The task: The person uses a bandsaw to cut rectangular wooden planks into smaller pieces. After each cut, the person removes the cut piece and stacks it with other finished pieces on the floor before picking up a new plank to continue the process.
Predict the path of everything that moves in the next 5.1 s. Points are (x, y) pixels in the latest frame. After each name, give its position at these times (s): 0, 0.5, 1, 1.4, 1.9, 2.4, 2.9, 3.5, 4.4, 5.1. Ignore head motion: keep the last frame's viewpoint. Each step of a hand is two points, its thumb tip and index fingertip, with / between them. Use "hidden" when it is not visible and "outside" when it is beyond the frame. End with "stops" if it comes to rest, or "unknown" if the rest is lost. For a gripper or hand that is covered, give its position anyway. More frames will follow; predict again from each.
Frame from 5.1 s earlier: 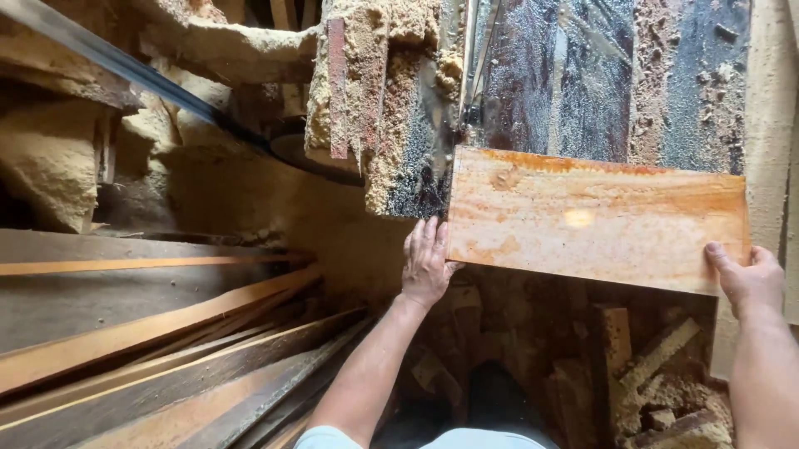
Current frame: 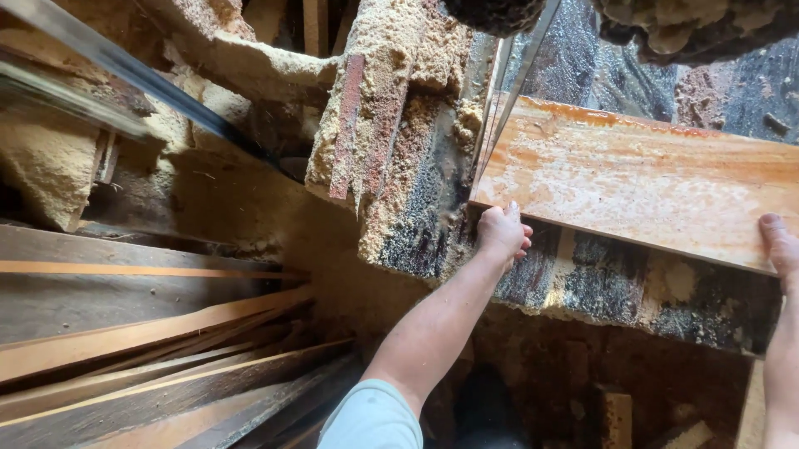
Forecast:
orange-brown wooden plank: (643, 185) (642, 165) (659, 165) (629, 287) (565, 298) (559, 292) (604, 333) (617, 301) (621, 288) (623, 281)
left hand: (511, 203)/(521, 220) (517, 188)/(525, 204) (539, 180)/(541, 194) (574, 435)/(558, 403) (409, 327)/(398, 320) outside/(429, 393) (442, 366)/(425, 319) (456, 327)/(444, 278) (459, 316)/(447, 267) (460, 310)/(449, 260)

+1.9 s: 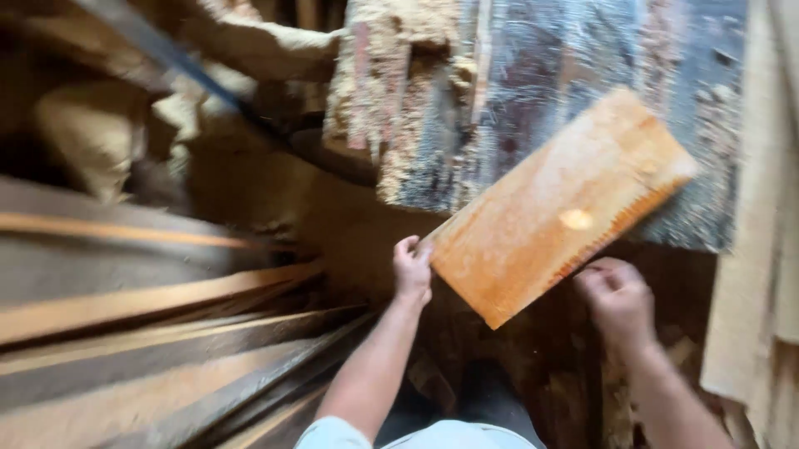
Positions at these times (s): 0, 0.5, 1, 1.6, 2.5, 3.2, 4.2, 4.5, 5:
orange-brown wooden plank: (562, 207) (557, 203) (595, 236) (605, 209) (608, 199) (610, 193) (612, 176) (613, 168) (614, 154)
left hand: (432, 247)/(422, 243) (489, 334)/(453, 297) (462, 275)/(446, 236) (472, 245)/(460, 201) (474, 235)/(462, 192) (475, 231)/(464, 187) (477, 213)/(466, 171) (479, 206)/(467, 164) (481, 194)/(470, 152)
right hand: (579, 277)/(585, 272) (637, 165)/(687, 153) (703, 260)/(722, 282) (712, 240)/(723, 255) (713, 226)/(726, 235) (715, 220)/(740, 238) (717, 202)/(731, 212) (718, 193)/(731, 200) (721, 179)/(733, 187)

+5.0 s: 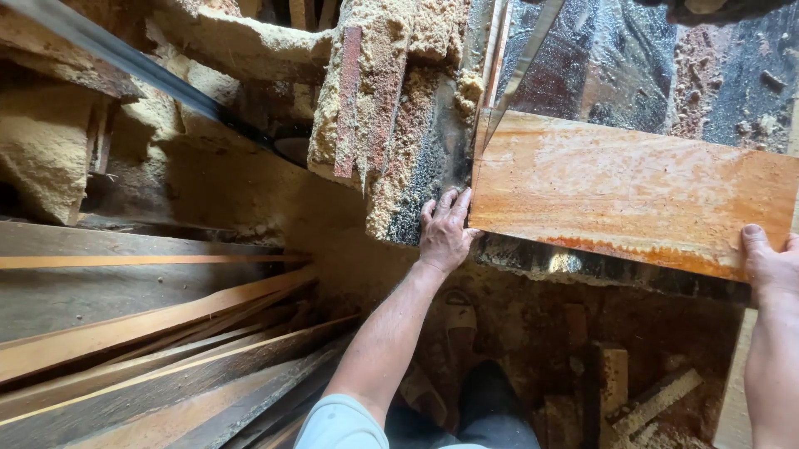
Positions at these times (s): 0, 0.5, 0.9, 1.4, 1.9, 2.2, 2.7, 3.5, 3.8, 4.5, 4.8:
orange-brown wooden plank: (632, 193) (635, 179) (639, 167) (639, 159) (642, 147) (642, 142) (644, 135) (646, 122) (646, 135) (558, 321) (603, 434)
left hand: (479, 234)/(466, 189) (482, 219)/(472, 185) (486, 208)/(473, 185) (522, 213)/(527, 228) (519, 192)/(533, 203) (519, 186)/(532, 195) (521, 179)/(534, 188) (523, 165)/(534, 173) (544, 163)/(540, 158) outside outside
right hand: (751, 222)/(763, 230) (754, 204)/(776, 217) (756, 191)/(776, 197) (752, 190)/(768, 200) (756, 176)/(772, 186) (756, 170)/(771, 181) (757, 165)/(773, 178) (759, 153)/(777, 165) (760, 198)/(778, 216) outside outside

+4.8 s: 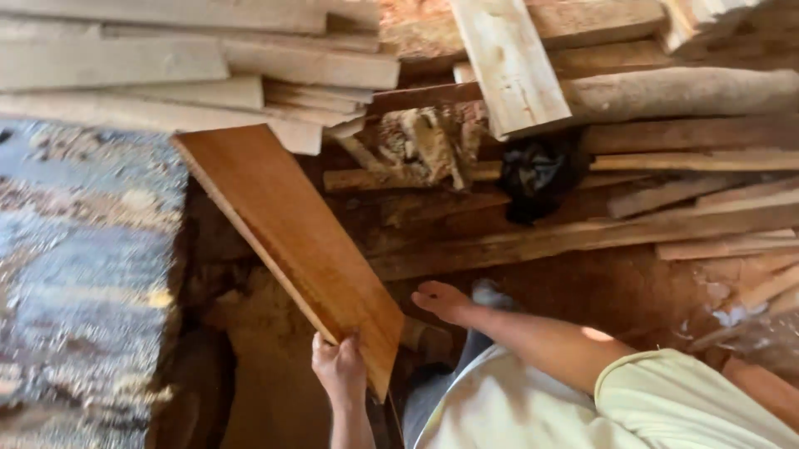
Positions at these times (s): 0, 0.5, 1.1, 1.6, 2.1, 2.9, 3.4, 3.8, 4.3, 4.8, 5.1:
orange-brown wooden plank: (297, 243) (522, 179) (628, 80) (601, 59) stops
left hand: (352, 331)/(345, 334) (569, 204)/(558, 203) (604, 152)/(583, 152) (503, 288)/(492, 291) (521, 279)/(510, 274) (658, 248)/(629, 253) (715, 157)/(680, 167) (767, 16)/(727, 31) outside outside outside
right hand: (415, 297)/(419, 294) (594, 211)/(568, 234) (688, 94)/(684, 124) (655, 147)/(661, 147) (737, 334)/(744, 348) outside outside outside outside outside outside

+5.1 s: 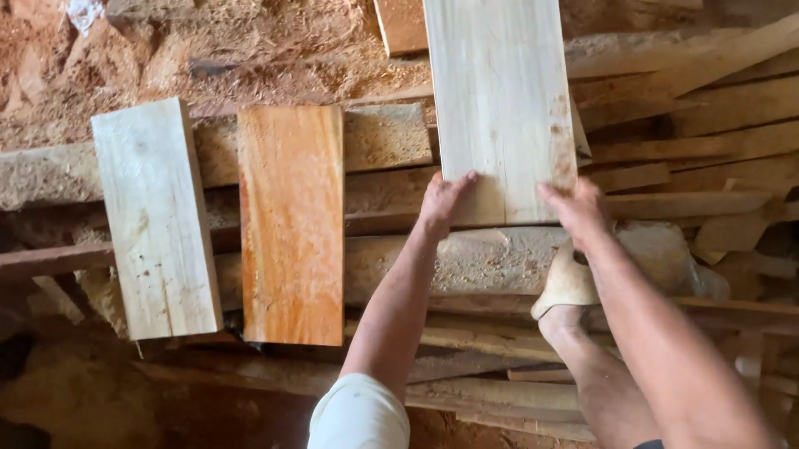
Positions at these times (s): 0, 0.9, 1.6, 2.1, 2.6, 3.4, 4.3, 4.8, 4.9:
pale plank with a knot and pencil marks: (499, 100) outside outside outside outside outside outside outside outside
plain pale wooden plank: (579, 131) hidden hidden hidden hidden hidden hidden outside outside
left hand: (479, 175)/(461, 183) outside outside outside outside outside outside outside outside
right hand: (531, 191)/(550, 197) outside outside outside outside (19, 369)/(65, 358) (9, 364)/(48, 363) outside outside

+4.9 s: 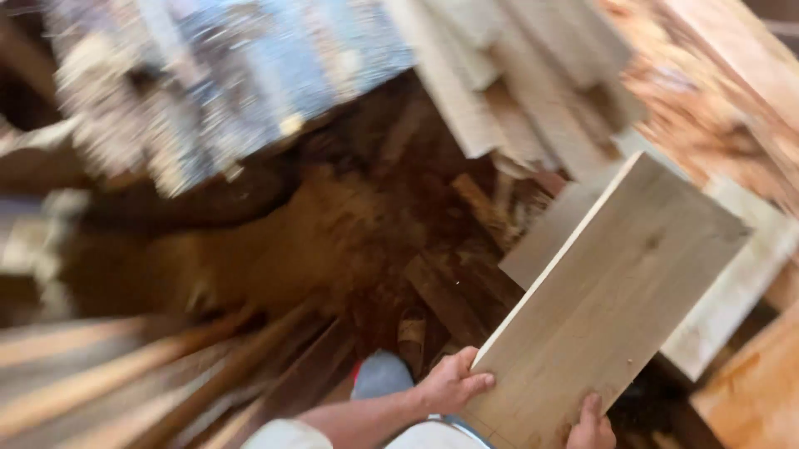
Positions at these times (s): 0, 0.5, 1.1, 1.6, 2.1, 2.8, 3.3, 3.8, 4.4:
pale plank with a knot and pencil marks: (605, 306) (322, 235) (281, 200) (272, 181) (268, 162) (266, 153) (265, 151) (264, 148) (261, 144)
left hand: (489, 378)/(475, 374) (295, 336)/(313, 344) (260, 288)/(279, 290) (255, 270)/(274, 272) (254, 253)/(271, 255) (255, 247)/(271, 248) (253, 246)/(269, 247) (252, 243)/(267, 244) (244, 234)/(259, 234)
right hand: (592, 393)/(573, 409) (369, 267)/(383, 273) (342, 244)/(353, 247) (330, 222)/(342, 234) (317, 201)/(330, 213) (313, 193)/(325, 205) (309, 190)/(321, 202) (308, 188)/(321, 200) (311, 183)/(325, 194)

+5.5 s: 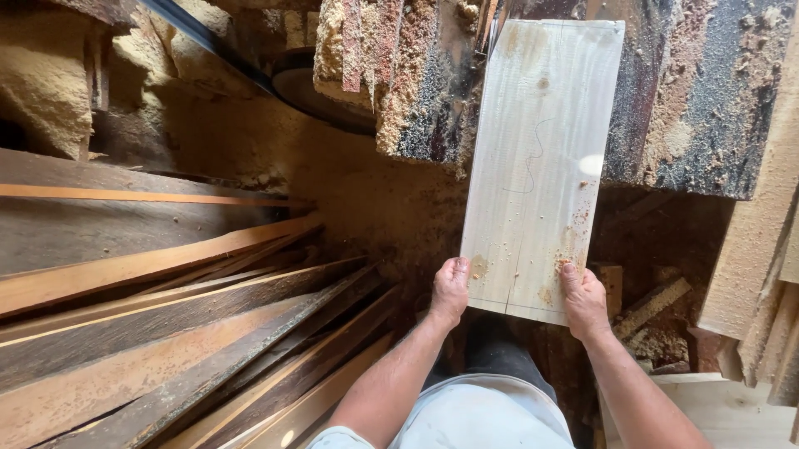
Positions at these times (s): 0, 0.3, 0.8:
pale plank with a knot and pencil marks: (542, 168) (544, 162) (545, 149)
left hand: (461, 258)/(471, 265) (462, 250)/(472, 259) (464, 239)/(473, 247)
right hand: (568, 258)/(566, 271) (568, 251)/(566, 264) (569, 238)/(567, 251)

